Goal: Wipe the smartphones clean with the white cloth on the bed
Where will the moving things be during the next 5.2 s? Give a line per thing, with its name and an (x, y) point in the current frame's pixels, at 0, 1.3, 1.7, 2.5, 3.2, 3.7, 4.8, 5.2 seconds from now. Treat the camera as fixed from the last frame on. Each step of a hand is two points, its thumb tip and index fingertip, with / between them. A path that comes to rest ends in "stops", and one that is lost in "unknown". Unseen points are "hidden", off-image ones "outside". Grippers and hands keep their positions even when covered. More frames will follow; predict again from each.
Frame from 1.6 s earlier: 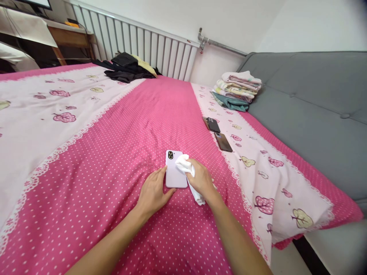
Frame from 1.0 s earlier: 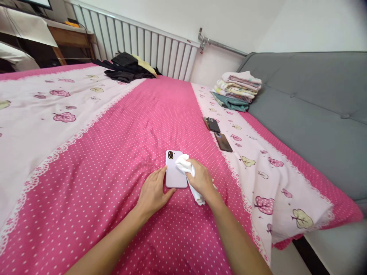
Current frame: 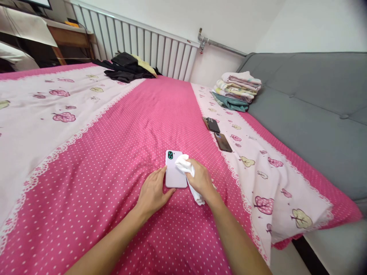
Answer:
white cloth: (189, 172) (189, 172) (189, 171) (188, 171) (188, 172) (189, 172) (192, 190) (191, 181)
right hand: (189, 172)/(185, 161) (188, 172)/(186, 162) (189, 172)/(186, 161) (189, 172)/(186, 161) (189, 172)/(186, 161) (189, 172)/(186, 161) (190, 190)/(180, 183) (189, 175)/(183, 165)

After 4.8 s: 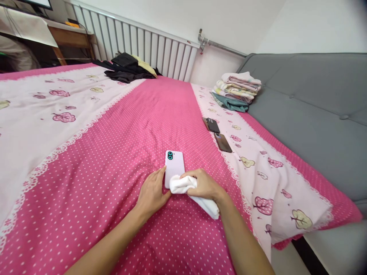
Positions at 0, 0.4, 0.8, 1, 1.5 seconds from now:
white cloth: (192, 190) (191, 182) (179, 184) (179, 183) (197, 186)
left hand: (168, 188)/(167, 168) (171, 187)/(166, 165) (172, 187)/(162, 162) stops
right hand: (189, 191)/(180, 183) (188, 176)/(183, 165) (176, 175)/(168, 163) (179, 181)/(169, 174) (195, 183)/(185, 173)

